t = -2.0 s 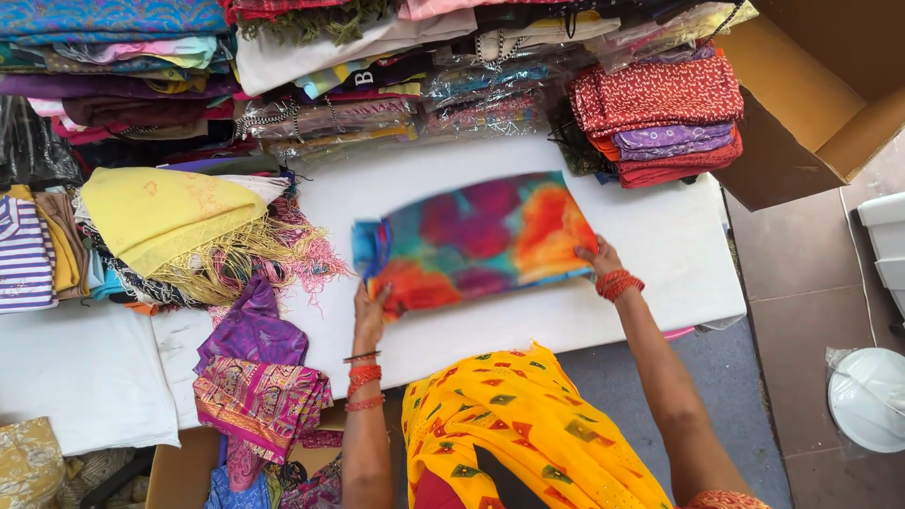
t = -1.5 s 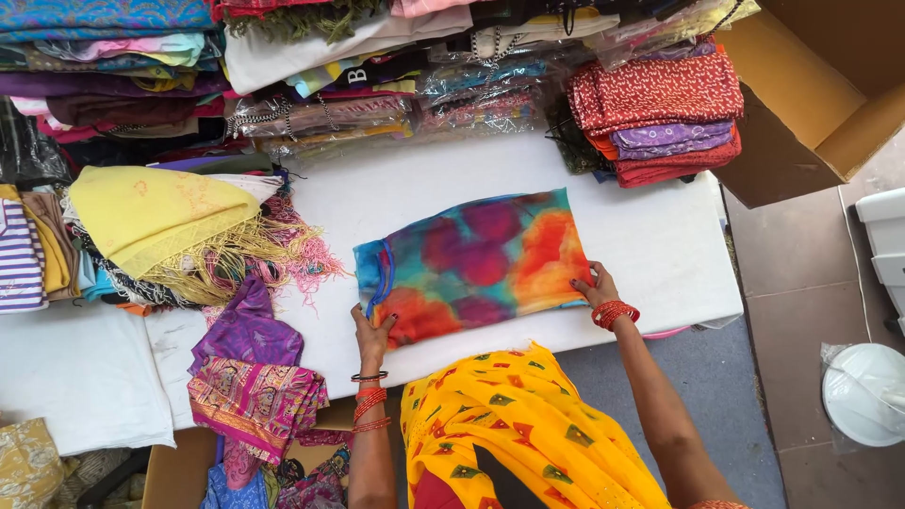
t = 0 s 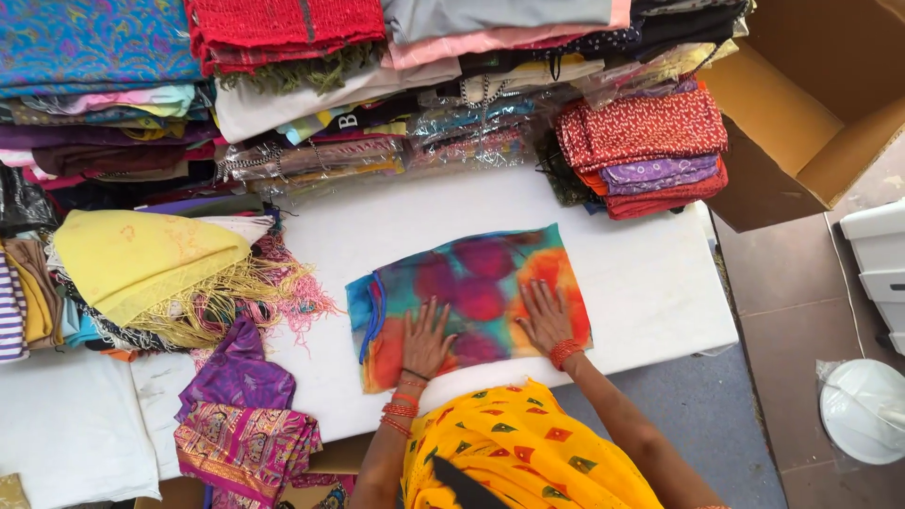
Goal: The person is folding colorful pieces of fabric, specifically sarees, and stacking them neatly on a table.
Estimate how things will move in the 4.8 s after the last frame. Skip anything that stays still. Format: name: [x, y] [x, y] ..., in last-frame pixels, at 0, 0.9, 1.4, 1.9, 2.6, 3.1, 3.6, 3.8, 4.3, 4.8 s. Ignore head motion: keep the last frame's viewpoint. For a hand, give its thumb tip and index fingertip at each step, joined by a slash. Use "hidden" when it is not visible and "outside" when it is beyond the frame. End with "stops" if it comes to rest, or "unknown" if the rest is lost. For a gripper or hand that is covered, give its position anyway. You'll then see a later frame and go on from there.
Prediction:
multicolored tie-dye fabric: [470, 304] [454, 310] [430, 301] [421, 315] [421, 316] [422, 314] [421, 319] [423, 330] stops
left hand: [450, 328]/[438, 296] [467, 335]/[484, 332] [455, 356]/[472, 353] [461, 363]/[476, 357] [468, 368]/[476, 374] [408, 318]/[406, 302] [441, 273]/[456, 256] [439, 274]/[455, 259] [394, 307]/[367, 290] [417, 371]/[371, 348]
right hand: [523, 309]/[533, 277] [517, 283]/[518, 270] [385, 349]/[380, 325] [399, 338]/[394, 316] [461, 291]/[471, 264] [486, 358]/[493, 338] [489, 358]/[489, 353] [494, 369]/[495, 368] [485, 332]/[497, 329] [473, 334]/[485, 324]

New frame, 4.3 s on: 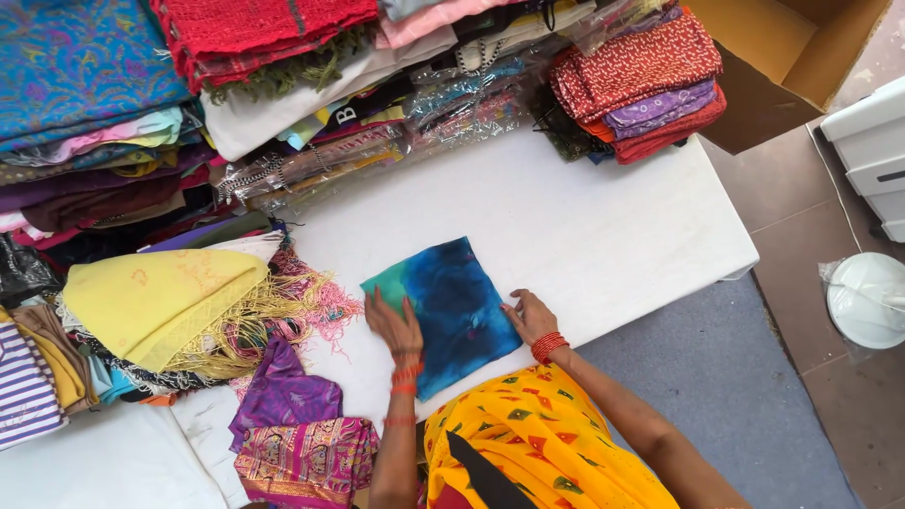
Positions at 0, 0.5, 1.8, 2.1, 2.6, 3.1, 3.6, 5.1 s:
multicolored tie-dye fabric: [443, 314] [437, 312] [681, 46] [665, 94] [643, 103] [707, 84] [712, 98] [659, 54]
left hand: [407, 298]/[377, 286] [441, 357]/[391, 343] [601, 127]/[598, 89] [609, 160]/[596, 142] [575, 132]/[575, 139] [614, 119]/[580, 99] [610, 154]/[612, 116] [617, 118]/[613, 98]
right hand: [502, 306]/[512, 300] [488, 311]/[498, 298] [675, 79]/[672, 58] [677, 110]/[680, 90] [661, 103]/[660, 102] [710, 100]/[708, 81] [701, 127]/[708, 96] [637, 75]/[637, 59]

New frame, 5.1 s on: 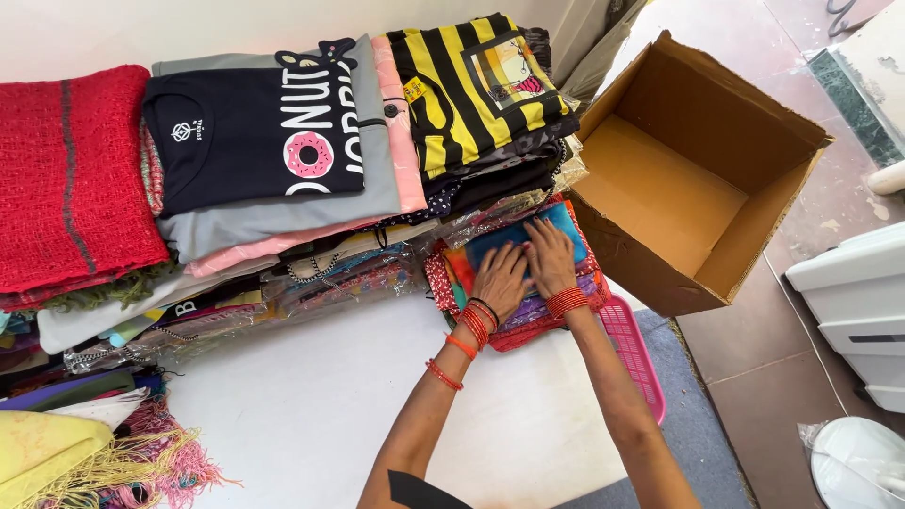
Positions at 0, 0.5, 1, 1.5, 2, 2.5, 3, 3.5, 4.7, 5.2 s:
pink and gold patterned saree with blue end: hidden hidden outside outside outside outside outside [350, 449] [363, 440] [385, 432]
left hand: [522, 275]/[520, 255] [496, 295]/[481, 252] [327, 421]/[297, 406] outside outside [287, 473]/[292, 467] [334, 427]/[345, 438] [278, 383]/[274, 384] [259, 490]/[253, 485] [355, 468]/[326, 448]
right hand: [535, 240]/[537, 224] [529, 250]/[546, 219] [546, 280]/[571, 253] [462, 445]/[462, 415] [465, 436]/[473, 409] [403, 447]/[411, 419] [415, 421]/[405, 412] [393, 344]/[392, 335] [519, 398]/[510, 389] [546, 375]/[554, 372]

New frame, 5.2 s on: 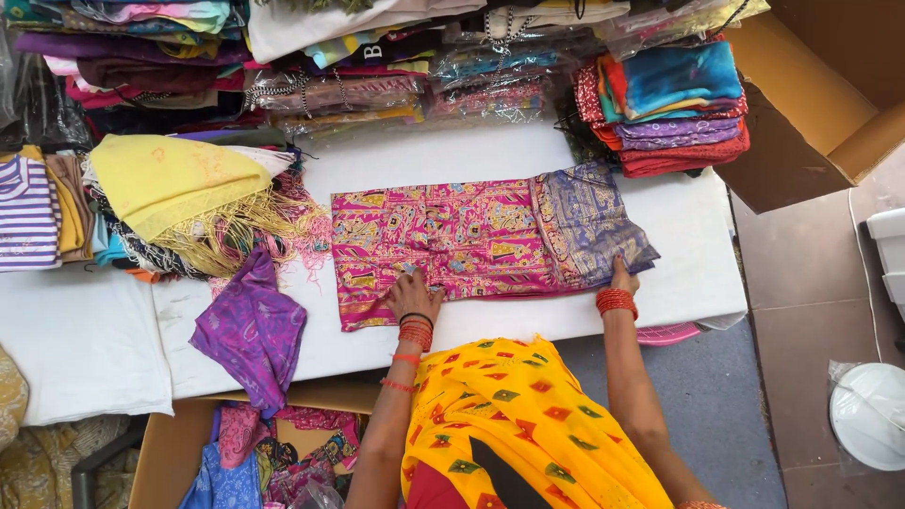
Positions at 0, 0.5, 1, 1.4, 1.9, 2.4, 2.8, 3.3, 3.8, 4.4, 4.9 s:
pink and gold patterned saree with blue end: [488, 243] [507, 250] [491, 263] [512, 268] [511, 264] [505, 264] [502, 259] [508, 252] [521, 269] [512, 272] [539, 267]
left hand: [439, 288]/[415, 265] [329, 290]/[331, 279] [295, 337]/[283, 325] [318, 338]/[296, 306] [463, 288]/[452, 259] [382, 263]/[366, 251] [448, 247]/[434, 218] [403, 228]/[392, 201] [369, 295]/[342, 276] [383, 319]/[370, 300] [384, 329]/[376, 310]
right hand: [621, 251]/[625, 254] [676, 268]/[678, 274] [690, 263]/[689, 263] [708, 280]/[733, 287] [482, 287]/[478, 256] [648, 226]/[668, 206] [576, 220]/[581, 197] [626, 189]/[647, 174] [685, 268]/[713, 251] [429, 288]/[421, 260] [375, 279]/[359, 257]

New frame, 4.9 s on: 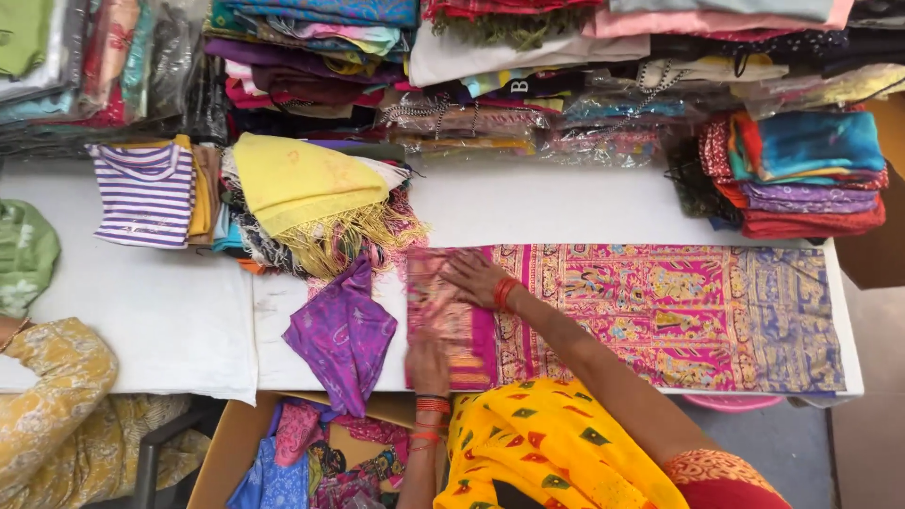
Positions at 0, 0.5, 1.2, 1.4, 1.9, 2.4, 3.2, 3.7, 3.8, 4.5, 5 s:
pink and gold patterned saree with blue end: [622, 315] [601, 304] [566, 284] [563, 287] [555, 291] [543, 295] [493, 279] [565, 276] [567, 281] [564, 281] [577, 276]
left hand: [449, 350]/[443, 330] [398, 348]/[379, 343] [394, 337]/[378, 333] [370, 334]/[365, 329] [362, 329]/[350, 326] [363, 265]/[349, 272] [286, 272]/[284, 275] [541, 276]/[533, 276] [581, 278]/[569, 268] [483, 321]/[480, 300] [482, 321]/[485, 297]
right hand: [449, 299]/[434, 274] [428, 254]/[426, 231] [407, 239]/[402, 211] [442, 291]/[441, 254] [628, 326]/[657, 311] [632, 334]/[646, 312] [637, 268]/[653, 246] [534, 331]/[541, 282] [551, 326]/[555, 292] [623, 280]/[623, 266] [667, 273]/[670, 269]

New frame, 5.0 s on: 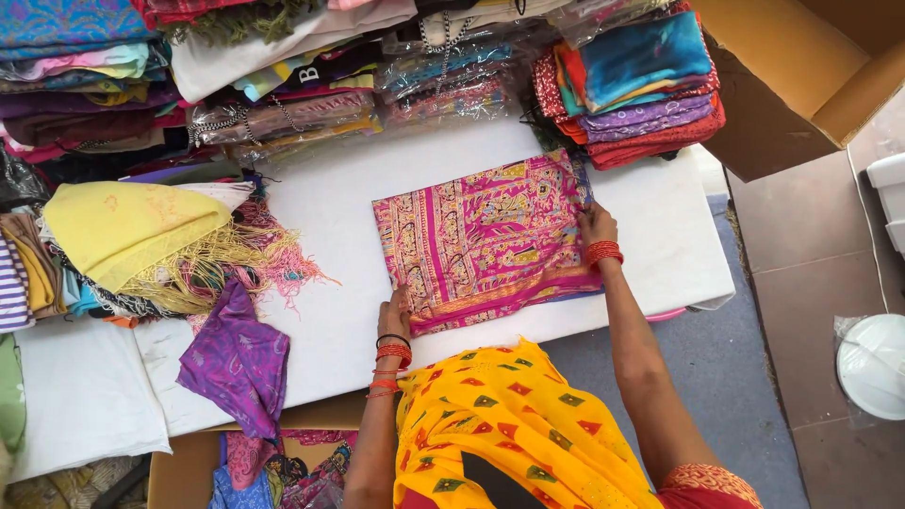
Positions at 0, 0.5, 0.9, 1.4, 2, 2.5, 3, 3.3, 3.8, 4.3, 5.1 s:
pink and gold patterned saree with blue end: [488, 242] [487, 242] [430, 238] [449, 245] [447, 242] [451, 254] [446, 252] [449, 252] [449, 250] [453, 263] [453, 245]
left hand: [403, 311]/[401, 286] [414, 315]/[408, 290] [366, 320]/[360, 301] [396, 308]/[381, 286] [417, 315]/[400, 288] [448, 290]/[438, 262] [449, 296]/[441, 268] [454, 303]/[446, 274] [420, 246]/[406, 223] [363, 235]/[349, 212] [378, 243]/[354, 222]
right hand: [576, 215]/[579, 211] [569, 230]/[599, 221] [514, 218]/[531, 207] [500, 247]/[511, 220] [539, 241]/[552, 210] [487, 234]/[491, 208] [521, 205]/[541, 200] [528, 205]/[545, 195] [437, 260]/[435, 228] [503, 179]/[515, 146] [510, 246]/[532, 220]

